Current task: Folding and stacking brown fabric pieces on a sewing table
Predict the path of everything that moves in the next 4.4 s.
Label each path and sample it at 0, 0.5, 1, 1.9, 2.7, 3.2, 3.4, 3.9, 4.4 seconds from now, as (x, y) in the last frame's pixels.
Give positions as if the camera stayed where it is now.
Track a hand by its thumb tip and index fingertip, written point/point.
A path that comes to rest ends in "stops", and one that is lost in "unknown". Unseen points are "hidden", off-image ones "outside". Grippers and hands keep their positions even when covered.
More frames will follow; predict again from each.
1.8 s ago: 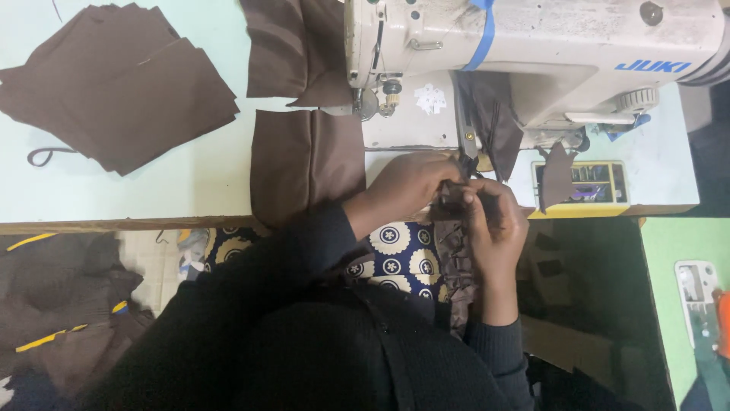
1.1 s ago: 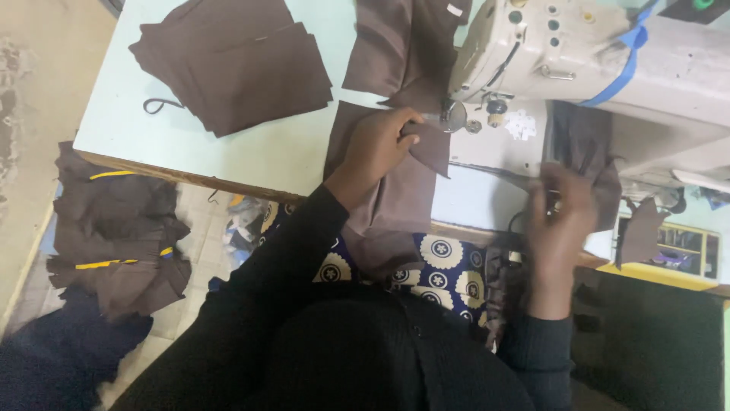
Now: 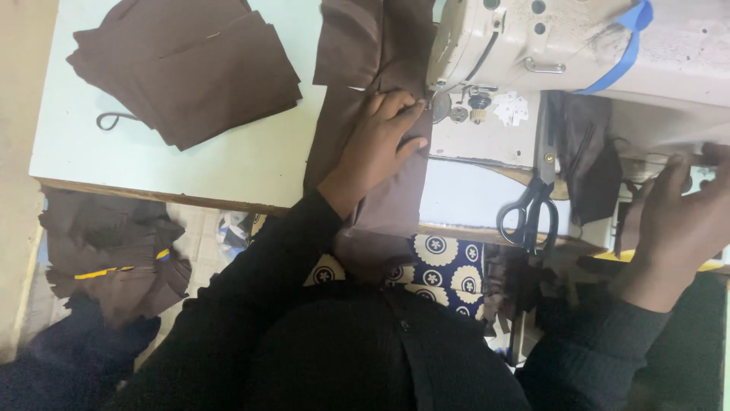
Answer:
brown pleated fabric panel: (382, 183) (375, 174) (373, 151) (354, 151) (362, 147) (372, 153) (379, 134) (378, 97) (374, 113)
small white label: hidden hidden hidden (404, 185) (411, 184) (417, 126) (425, 107) hidden hidden
left hand: (423, 142)/(423, 101) (422, 140)/(421, 94) (422, 117)/(426, 44) (399, 186)/(405, 178) (403, 181)/(399, 177) (415, 123)/(406, 81) (418, 95)/(404, 52) (408, 156)/(415, 121) (398, 209)/(411, 176)
right hand: (685, 160)/(695, 150) (655, 180)/(649, 167) (545, 130)/(539, 119) (416, 188)/(416, 189) (411, 219)/(416, 199) (415, 163)/(423, 131) (423, 146)/(430, 115) (585, 212)/(589, 206) (579, 227)/(583, 226)

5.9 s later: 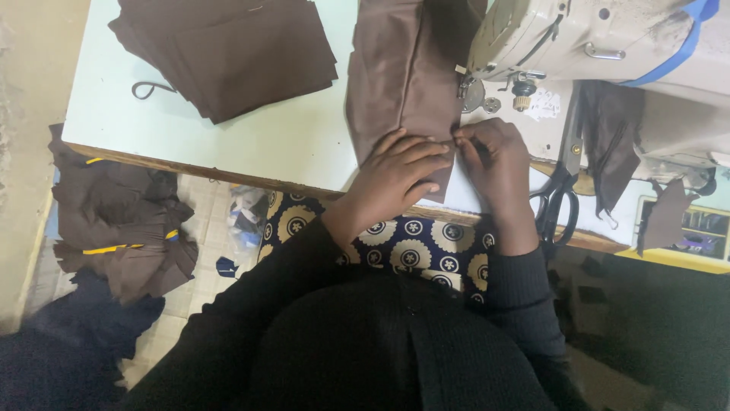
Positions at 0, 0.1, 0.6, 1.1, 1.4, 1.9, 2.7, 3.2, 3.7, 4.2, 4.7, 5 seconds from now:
brown pleated fabric panel: (405, 91) (403, 92) (408, 80) (416, 44) (414, 24) (413, 20) (411, 42) stops
brown pleated fabric panel: hidden hidden hidden hidden hidden hidden (285, 141) (538, 255) (423, 192) (421, 182) (413, 169) (413, 169)
folded brown fabric piece: hidden hidden hidden hidden hidden hidden (244, 122) (282, 120) stops
small brown fabric triangle: hidden hidden hidden hidden hidden hidden hidden hidden hidden (614, 183) (519, 230) (478, 201)
pointed brown fabric piece: hidden hidden hidden hidden hidden hidden hidden hidden hidden (639, 171) (628, 181) (618, 171)
left hand: (439, 188)/(447, 161) (438, 190)/(444, 163) (445, 168)/(451, 142) (452, 119)/(454, 101) (456, 91)/(471, 50) (451, 86)/(462, 23) (383, 189)/(372, 177) (422, 161)/(440, 151) (361, 133)/(391, 124) (432, 177)/(441, 142) (511, 216)/(514, 221) (467, 197)/(457, 190)
right hand: (458, 143)/(457, 138) (467, 144)/(463, 137) (465, 153)/(457, 123) (662, 133)/(668, 107) (671, 194)/(675, 167) (661, 165)/(673, 139) (439, 227)/(465, 162) (584, 257)/(572, 252) (461, 242)/(456, 226) (630, 214)/(637, 217) (565, 226)/(563, 216) (567, 192)/(574, 188)

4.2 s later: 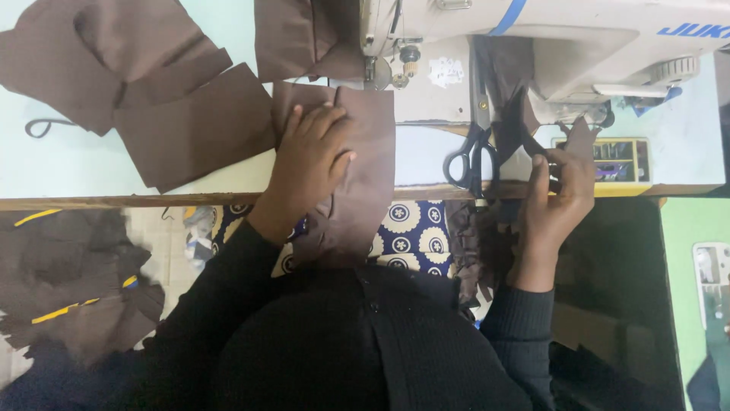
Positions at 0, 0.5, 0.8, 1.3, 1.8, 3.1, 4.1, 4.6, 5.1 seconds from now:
brown pleated fabric panel: (342, 166) (332, 155) (332, 155) (334, 165) (333, 168) (337, 171) (330, 156) (332, 147) (330, 129)
small brown fabric triangle: (516, 131) (439, 191) (401, 173) (382, 164) (386, 167) (366, 111) hidden hidden hidden
pointed brown fabric piece: (528, 114) (515, 124) (514, 120) (585, 138) (511, 134) (502, 126) stops
jagged brown fabric scrap: (579, 143) (579, 143) (579, 143) (578, 145) (576, 147) (540, 171) stops
left hand: (356, 160)/(356, 125) (430, 180)/(433, 183) (390, 171)/(380, 167) (374, 150)/(353, 149) (370, 151)/(358, 140) (352, 98)/(341, 97) (367, 112)/(362, 76) (370, 115)/(364, 78) (365, 90)/(358, 33)
right hand: (534, 156)/(541, 158) (474, 176)/(472, 168) (476, 147)/(483, 143) (564, 159)/(575, 153) (516, 158)/(513, 148) (367, 145)/(376, 135) (579, 101)/(596, 88) (573, 114)/(573, 107) (490, 76)/(487, 80)

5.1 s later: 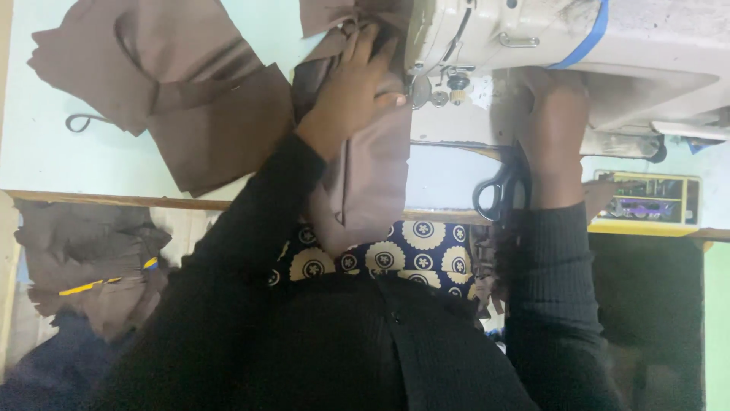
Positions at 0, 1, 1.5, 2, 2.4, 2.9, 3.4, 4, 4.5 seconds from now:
brown pleated fabric panel: (359, 143) (344, 144) (348, 140) (348, 142) (349, 138) (358, 143) (358, 110) (355, 116) (341, 123)
pointed brown fabric piece: (541, 153) (541, 153) (541, 153) (541, 153) (541, 153) (541, 153) (550, 140) (540, 144) (531, 168)
small white label: hidden (394, 175) (395, 168) (397, 162) (401, 166) (407, 109) (403, 92) (397, 71) (397, 71)
left hand: (399, 104)/(397, 46) (394, 179)/(392, 169) (389, 170)/(387, 165) (390, 162)/(386, 151) (394, 165)/(382, 151) (398, 111)/(382, 64) (395, 112)/(389, 71) (391, 207)/(403, 173) (406, 218)/(404, 171)
right hand: (534, 101)/(531, 106) (404, 176)/(405, 168) (421, 176)/(422, 169) (478, 120)/(467, 114) (390, 212)/(386, 196) (380, 187)/(385, 161) (523, 161)/(524, 152) (564, 148)/(562, 147) (421, 207)/(410, 201)

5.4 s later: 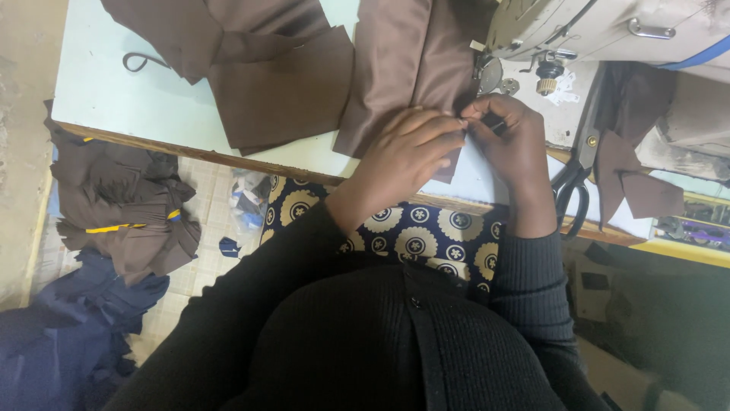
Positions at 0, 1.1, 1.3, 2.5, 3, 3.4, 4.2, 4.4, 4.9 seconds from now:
brown pleated fabric panel: (411, 80) (425, 43) (419, 24) (429, 17) stops
brown pleated fabric panel: hidden hidden hidden (300, 88) (483, 216) (576, 285) (424, 155) (428, 158) (420, 180)
folded brown fabric piece: (281, 94) (281, 94) (281, 94) (247, 105) (309, 99) stops
jagged brown fabric scrap: (654, 196) (654, 196) (654, 196) (654, 196) (654, 196) (654, 196) (660, 200) (654, 194) (488, 174)
left hand: (449, 157)/(461, 138) (467, 99)/(466, 86) (475, 69)/(484, 40) (326, 97)/(330, 85) (498, 250)/(491, 207) (437, 139)/(475, 144) (449, 171)/(468, 133) (452, 193)/(469, 136) (480, 157)/(491, 116)
right hand: (459, 122)/(463, 117) (694, 127)/(695, 118) (716, 173)/outside (537, 166)/(538, 144) (534, 200)/(555, 195) (677, 357)/(650, 345) (625, 215)/(632, 208) (652, 206)/(651, 204) (516, 175)/(494, 171)

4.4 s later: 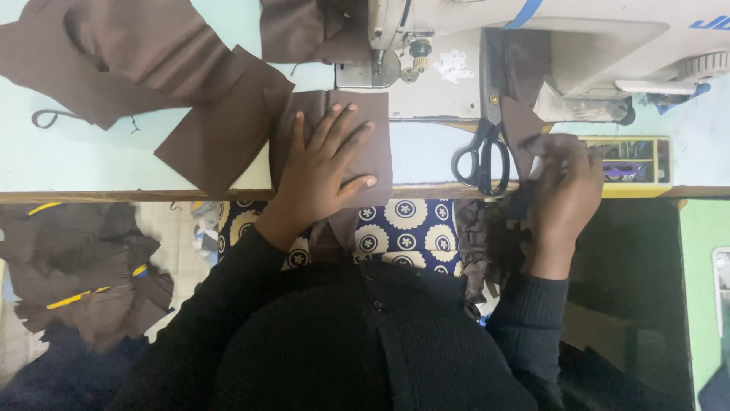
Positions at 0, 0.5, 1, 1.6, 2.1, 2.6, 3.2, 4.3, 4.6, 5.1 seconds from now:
brown pleated fabric panel: (336, 154) (327, 174) (331, 160) (328, 152) (336, 141) (335, 143) (322, 117) (314, 120) stops
jagged brown fabric scrap: (547, 146) (377, 152) (353, 115) hidden hidden hidden hidden hidden hidden hidden
left hand: (373, 184)/(372, 127) (381, 143)/(382, 105) (349, 103)/(342, 96) (374, 129)/(364, 93) (376, 95)/(367, 53) (376, 106)/(369, 64) (367, 151)/(370, 122) (346, 158)/(353, 143) (348, 152)/(352, 143) (342, 160)/(353, 152)
right hand: (554, 158)/(552, 156) (411, 151)/(387, 151) (372, 149)/(372, 145) (401, 140)/(401, 134) (606, 101)/(621, 89) (606, 99)/(609, 81) (468, 80)/(478, 77) (374, 148)/(374, 144) (370, 120)/(371, 112) (407, 141)/(404, 124)

